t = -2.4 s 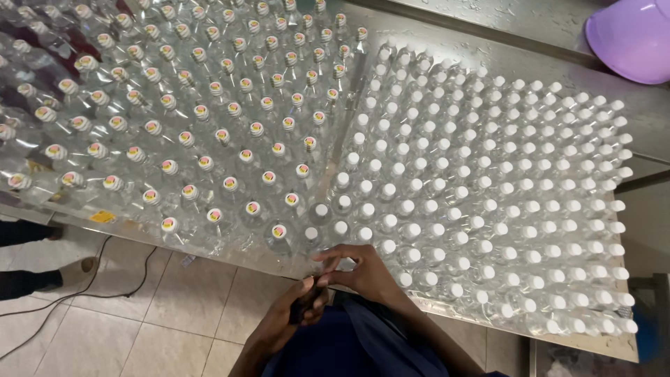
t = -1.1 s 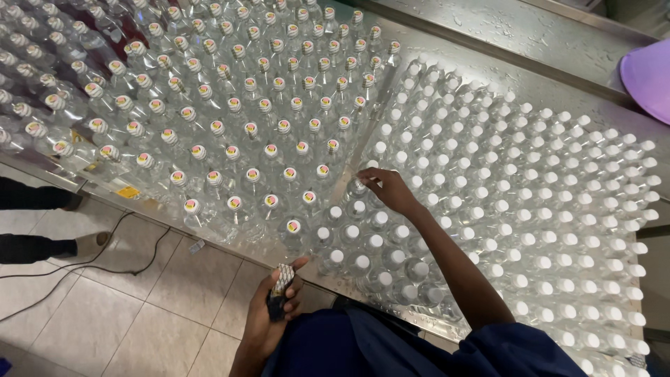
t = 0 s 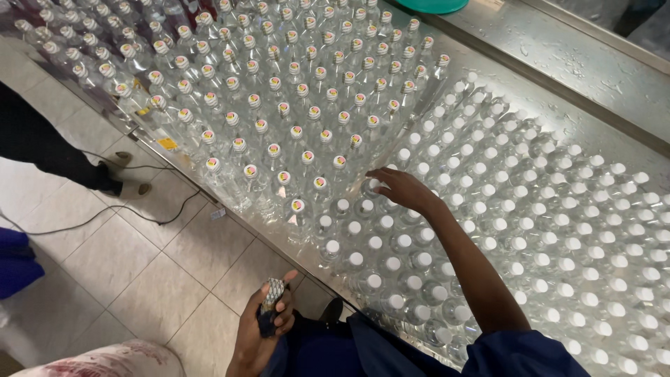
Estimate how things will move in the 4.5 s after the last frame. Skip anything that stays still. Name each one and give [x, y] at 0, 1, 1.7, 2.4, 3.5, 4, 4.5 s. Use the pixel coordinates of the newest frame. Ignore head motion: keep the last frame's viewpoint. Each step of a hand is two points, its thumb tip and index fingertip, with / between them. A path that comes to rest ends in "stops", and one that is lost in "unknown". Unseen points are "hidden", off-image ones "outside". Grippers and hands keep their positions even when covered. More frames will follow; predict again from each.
stack of black and gold shrink sleeves: [270, 305] [210, 329] [125, 322] [199, 298] [286, 300] [263, 285] [297, 268]
clear shrink sleeve with dark stripe: hidden hidden hidden hidden [307, 280] [349, 243] [353, 242]
left hand: [269, 284]/[294, 272] [209, 308]/[241, 295] [127, 301]/[167, 291] [196, 278]/[237, 268] [297, 281]/[318, 292] [274, 265]/[304, 271] [302, 247]/[328, 249]
right hand: [374, 190]/[368, 177] [388, 189]/[386, 170] [259, 263]/[268, 232] [270, 271]/[275, 257] [307, 284]/[313, 266] [343, 247]/[349, 234] [353, 248]/[350, 234]

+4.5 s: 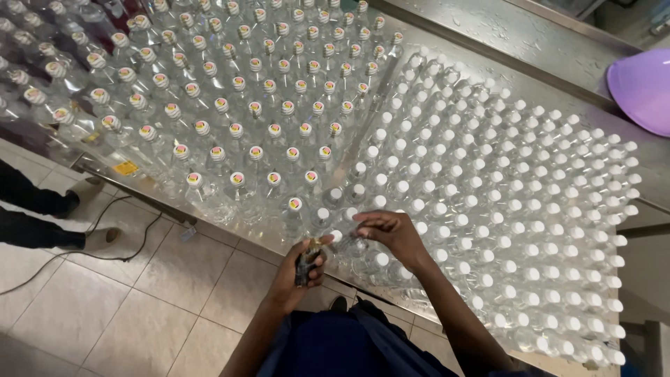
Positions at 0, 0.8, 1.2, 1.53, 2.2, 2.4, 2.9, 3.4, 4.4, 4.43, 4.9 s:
stack of black and gold shrink sleeves: [307, 263] [311, 274] [294, 281] [294, 282] [292, 289] [310, 292] [322, 297] [320, 291] [295, 276] [297, 276] [312, 259]
clear shrink sleeve with dark stripe: [358, 225] [352, 207] [356, 209] [351, 210] hidden hidden hidden hidden hidden hidden hidden
clear shrink sleeve with dark stripe: hidden hidden hidden hidden hidden [321, 272] [335, 267] [336, 263] [331, 229] stops
left hand: [308, 242]/[332, 238] [312, 254]/[333, 244] [294, 262]/[315, 250] [294, 262]/[314, 249] [288, 263]/[310, 250] [314, 265]/[334, 257] [333, 274]/[333, 281] [329, 270]/[341, 267] [297, 256]/[314, 245] [299, 254]/[314, 243] [312, 242]/[314, 228]
right hand: [360, 231]/[354, 219] [351, 205]/[346, 201] [356, 211]/[352, 206] [357, 219]/[352, 213] [355, 222]/[349, 204] [326, 277]/[319, 252] [335, 271]/[330, 257] [340, 268]/[335, 250] [334, 229]/[329, 217] [335, 228]/[329, 217] [332, 224]/[326, 212]

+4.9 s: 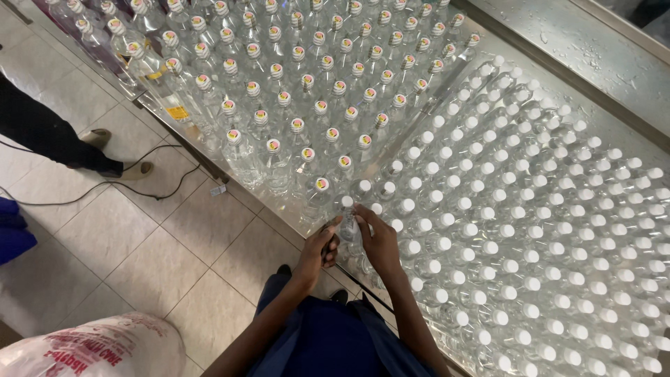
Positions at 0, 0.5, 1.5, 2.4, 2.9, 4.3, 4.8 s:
stack of black and gold shrink sleeves: [328, 246] [331, 252] [315, 251] [321, 276] [321, 263] [334, 243] [353, 259]
left hand: [332, 229]/[338, 217] [339, 235]/[343, 223] [320, 232]/[330, 221] [335, 249]/[330, 264] [335, 237]/[341, 252] [336, 214]/[363, 233] [353, 231]/[382, 243]
right hand: [357, 216]/[353, 203] [360, 230]/[353, 216] [353, 235]/[349, 218] [334, 263]/[322, 237] [338, 250]/[345, 220] [330, 266]/[347, 218] [357, 279]/[371, 236]

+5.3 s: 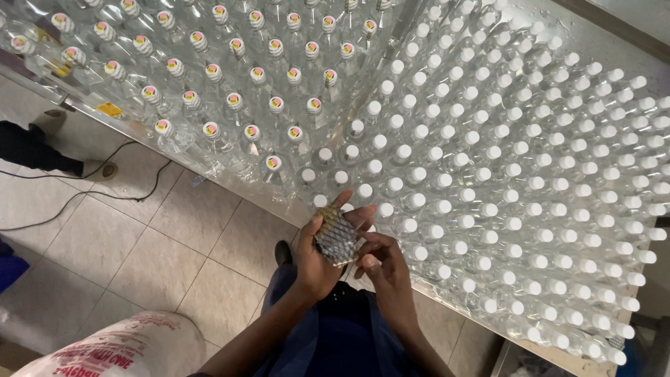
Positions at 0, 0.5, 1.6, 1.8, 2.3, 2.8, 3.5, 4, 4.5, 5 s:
stack of black and gold shrink sleeves: [337, 237] [331, 239] [281, 277] [272, 286] [252, 270] [218, 246] [226, 234] [246, 243] [252, 244] [275, 234]
clear shrink sleeve with dark stripe: hidden hidden hidden hidden hidden hidden hidden [256, 221] [266, 222] [343, 187]
left hand: [319, 216]/[348, 193] [316, 233]/[333, 192] [275, 253]/[299, 275] [260, 258]/[294, 275] [250, 251]/[273, 259] [208, 227]/[238, 214] [219, 214]/[251, 203] [247, 221]/[268, 229] [256, 220]/[279, 226] [277, 213]/[308, 209]
right hand: [368, 256]/[363, 236] [340, 239]/[336, 219] [282, 274]/[281, 240] [275, 281]/[266, 245] [252, 265]/[247, 238] [277, 230]/[273, 212] [263, 223]/[268, 210] [258, 228]/[260, 210] [268, 226]/[266, 208] [342, 192]/[344, 182]

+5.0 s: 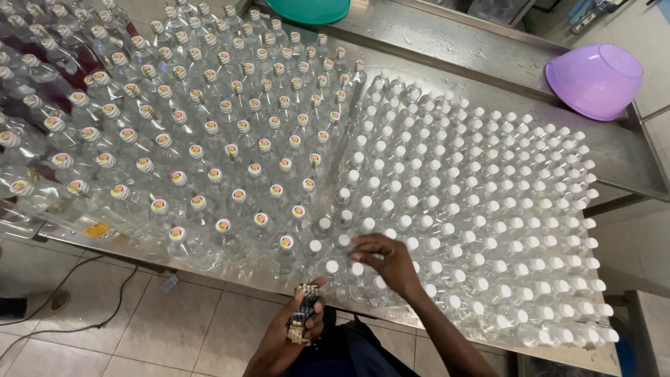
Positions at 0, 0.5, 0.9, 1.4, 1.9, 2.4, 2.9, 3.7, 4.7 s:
stack of black and gold shrink sleeves: [303, 312] [309, 302] [313, 300] [308, 302] [297, 305] [288, 306] [285, 305] [298, 285] [310, 294]
clear shrink sleeve with dark stripe: [354, 251] [350, 167] [352, 173] [351, 164] [349, 168] [353, 177] [351, 176] [354, 164] [354, 164]
left hand: [301, 291]/[325, 280] [301, 281]/[321, 266] [304, 281]/[321, 264] [299, 283]/[315, 265] [288, 285]/[305, 266] [279, 286]/[297, 268] [277, 285]/[295, 267] [290, 266]/[313, 249] [309, 269]/[336, 258]
right hand: [354, 255]/[353, 246] [352, 163]/[349, 156] [360, 168]/[352, 164] [353, 163]/[348, 151] [356, 164]/[348, 161] [357, 179]/[352, 170] [354, 183]/[356, 170] [351, 188]/[340, 166] [331, 254]/[326, 239]

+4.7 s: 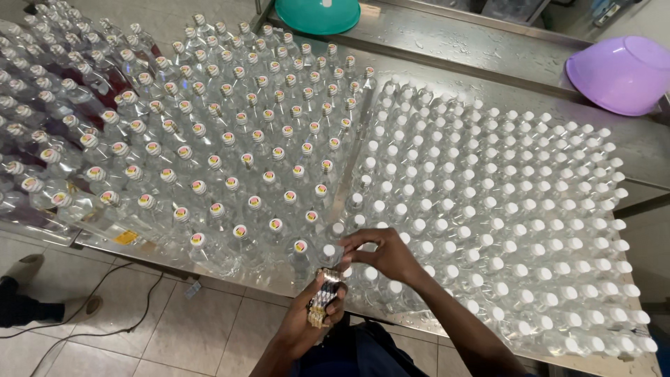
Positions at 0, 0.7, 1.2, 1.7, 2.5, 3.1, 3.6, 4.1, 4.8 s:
stack of black and gold shrink sleeves: [323, 298] [301, 292] [305, 293] [320, 268] [321, 272] [330, 271] [316, 281] [306, 286] [325, 264]
clear shrink sleeve with dark stripe: [339, 260] [368, 150] [375, 162] [374, 156] [373, 145] [373, 145] [373, 145] hidden hidden
clear shrink sleeve with dark stripe: hidden hidden hidden hidden [320, 241] [335, 237] [374, 131] [377, 143] [381, 133]
left hand: [322, 274]/[349, 263] [292, 270]/[312, 256] [297, 272]/[314, 258] [313, 248]/[334, 236] [319, 246]/[327, 252] [325, 246]/[342, 251] [308, 259]/[329, 245] [296, 266]/[315, 250] [318, 243]/[335, 228]
right hand: [343, 259]/[338, 243] [370, 148]/[365, 143] [372, 169]/[372, 167] [367, 172]/[366, 162] [326, 258]/[312, 237] [341, 244]/[330, 230] [374, 132]/[370, 130] [374, 149]/[372, 145] [349, 211]/[344, 207]

